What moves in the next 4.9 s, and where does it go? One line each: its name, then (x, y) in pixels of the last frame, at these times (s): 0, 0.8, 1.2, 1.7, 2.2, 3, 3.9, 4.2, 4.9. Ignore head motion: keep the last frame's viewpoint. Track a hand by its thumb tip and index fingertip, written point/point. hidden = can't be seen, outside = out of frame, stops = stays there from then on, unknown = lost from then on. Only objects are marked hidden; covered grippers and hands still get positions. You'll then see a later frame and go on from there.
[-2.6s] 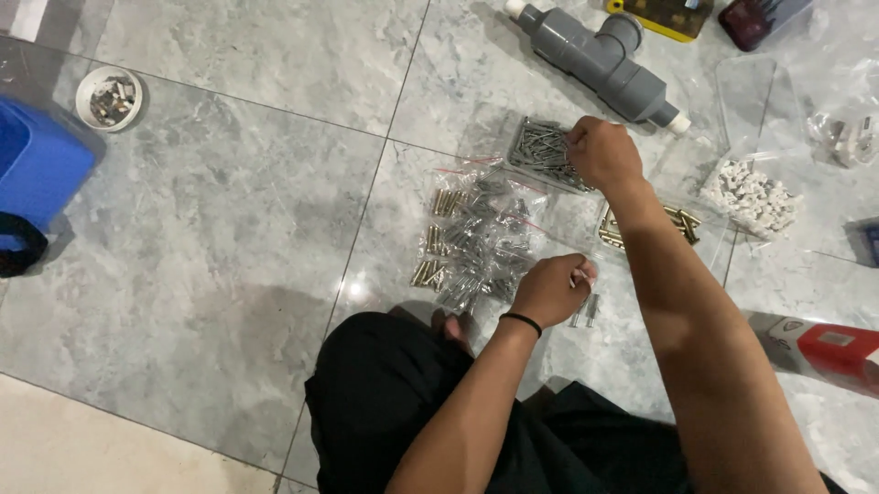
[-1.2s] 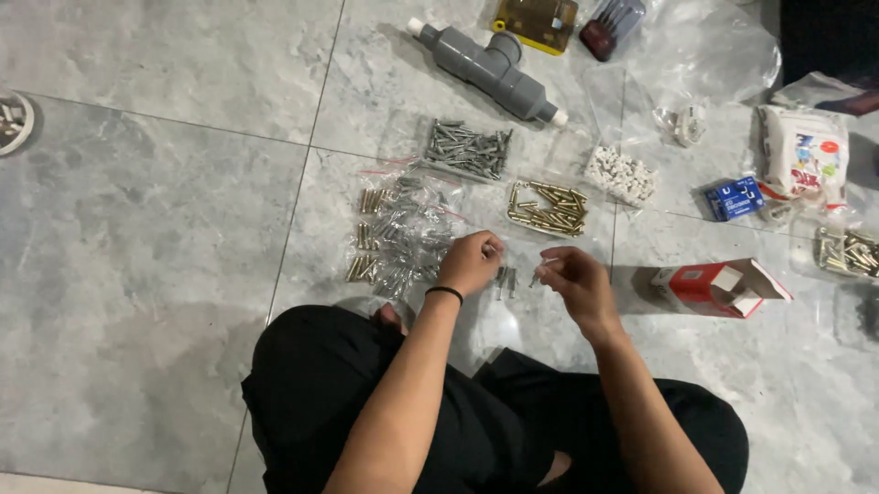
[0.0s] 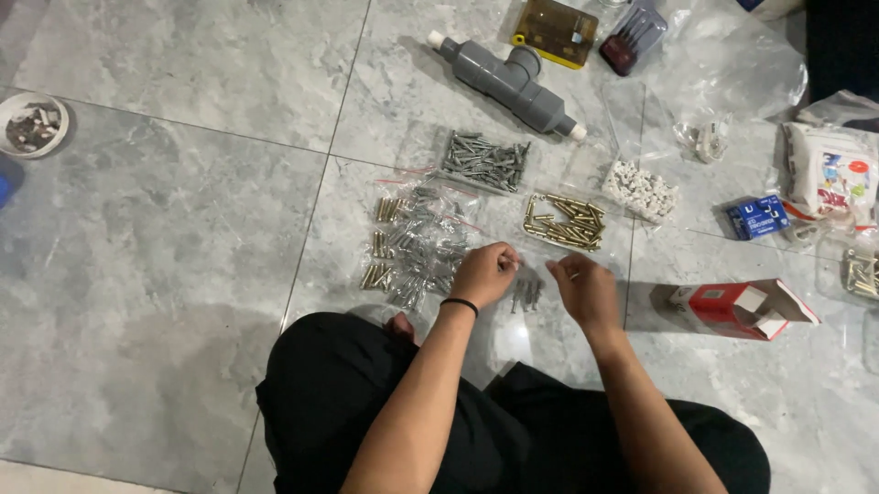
screw with gray wall plug: hidden hidden hidden (497, 143) (557, 274) (549, 294) stops
right hand: (550, 267)/(559, 273) (492, 150)/(488, 152) (488, 152)/(481, 150) (504, 162)/(505, 152) (556, 294)/(565, 285) (554, 302)/(563, 306) (484, 151)/(476, 146) (476, 158)/(472, 151) (526, 200)/(521, 189)

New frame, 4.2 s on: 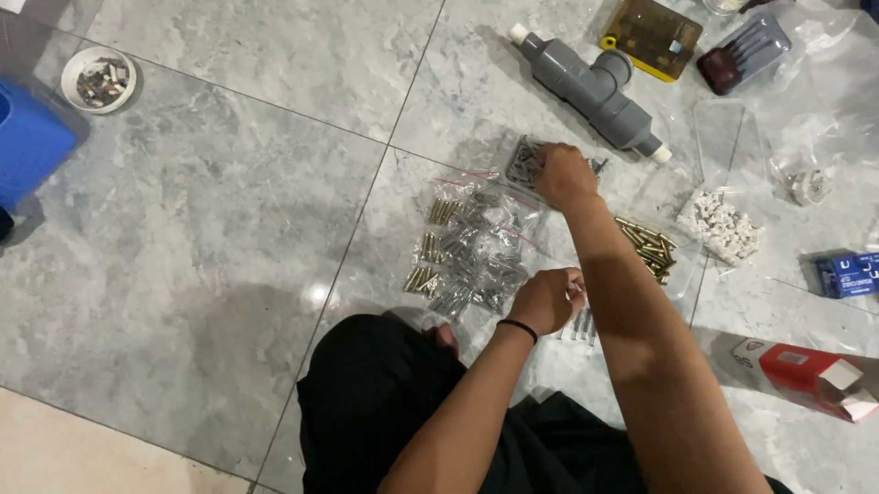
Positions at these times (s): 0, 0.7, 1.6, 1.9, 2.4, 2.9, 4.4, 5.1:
screw with gray wall plug: hidden hidden hidden hidden hidden (591, 205) (647, 359) (647, 359)
right hand: (546, 173)/(542, 164) (599, 230)/(595, 217) (585, 192)/(578, 185) (558, 167)/(551, 163) (554, 172)/(551, 167) (587, 218)/(589, 210) outside outside

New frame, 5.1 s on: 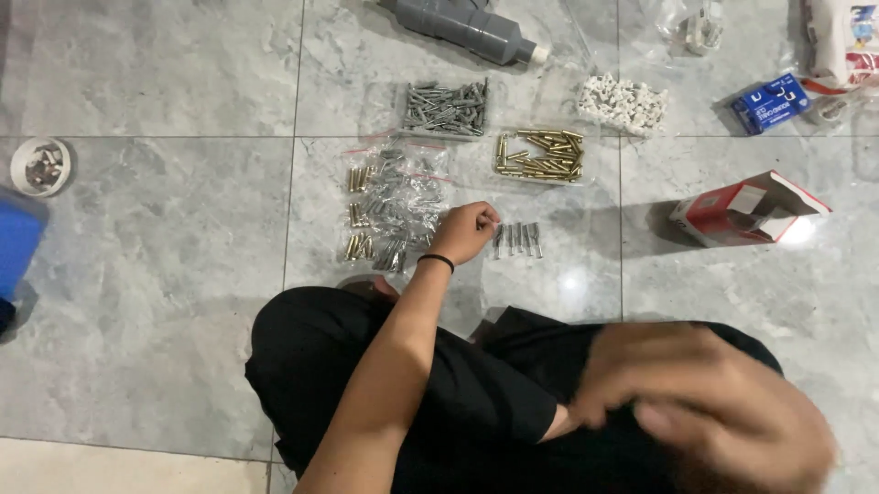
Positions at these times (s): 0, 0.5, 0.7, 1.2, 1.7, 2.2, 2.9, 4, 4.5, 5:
screw with gray wall plug: (496, 242) (497, 236) (489, 228) (510, 215) (521, 211) (521, 209) hidden hidden hidden hidden
screw with gray wall plug: (510, 239) (510, 239) (510, 239) (510, 239) (510, 239) (510, 239) (510, 239) (510, 239) (505, 238) (498, 221)
left hand: (488, 228)/(496, 225) (501, 234)/(490, 220) (492, 234)/(488, 223) (506, 207)/(503, 208) (510, 198)/(503, 222) (510, 196)/(500, 227) (491, 191)/(484, 209) (503, 239)/(511, 231) (501, 238)/(501, 246) (491, 217)/(490, 216)
right hand: (637, 426)/(586, 440) (535, 251)/(532, 244) (533, 248)/(530, 243) (532, 212)/(524, 235) (533, 210)/(529, 223) (536, 211)/(531, 216) (551, 212)/(548, 199) (557, 211)/(559, 203) (548, 217)/(550, 209) (514, 244)/(507, 228)

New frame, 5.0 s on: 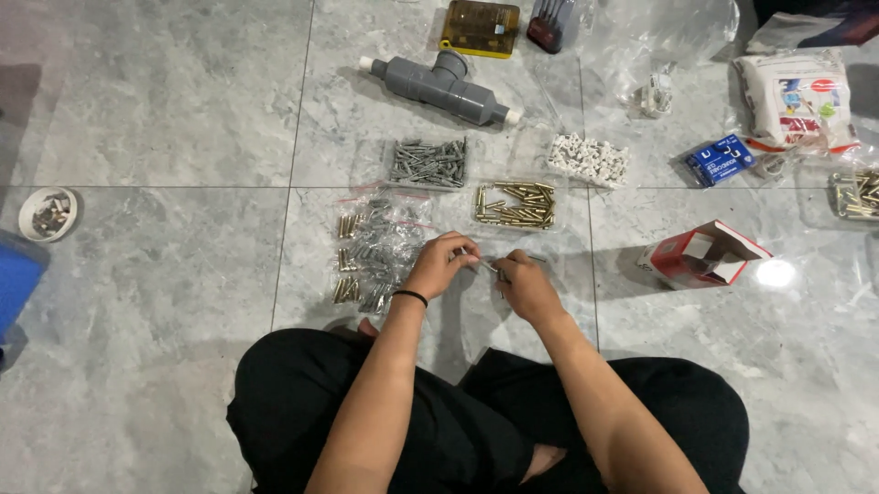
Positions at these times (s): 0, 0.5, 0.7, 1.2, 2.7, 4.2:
screw with gray wall plug: (503, 280) (503, 280) (503, 280) (503, 280) (503, 280) (491, 293)
left hand: (476, 259)/(475, 258) (481, 267)/(481, 267) (486, 265)/(485, 263) (484, 251)/(482, 267) (470, 273)/(470, 272) (486, 292)/(492, 297)
right hand: (499, 285)/(493, 270) (502, 289)/(507, 277) (510, 268)/(505, 279) (513, 266)/(509, 265) (554, 273)/(546, 273) (546, 257)/(545, 256)

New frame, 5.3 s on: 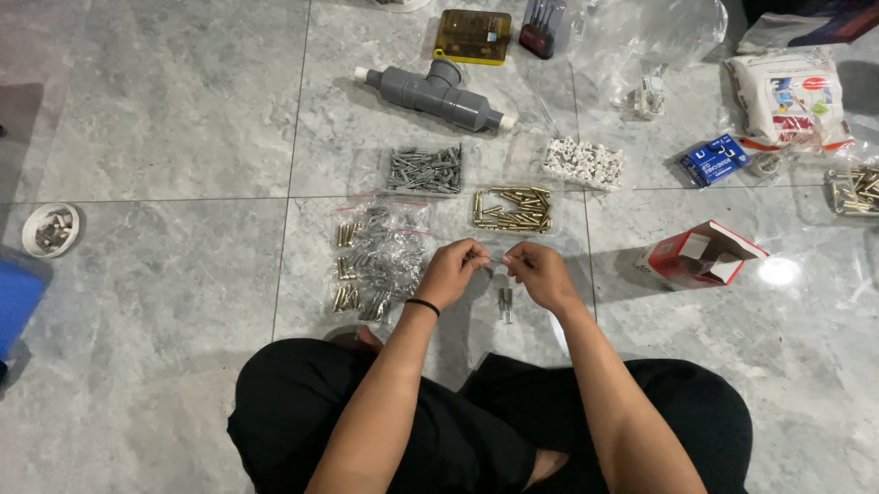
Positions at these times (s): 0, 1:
screw with gray wall plug: (494, 261) (475, 254)
right hand: (508, 260)/(505, 265) (519, 257)/(520, 251)

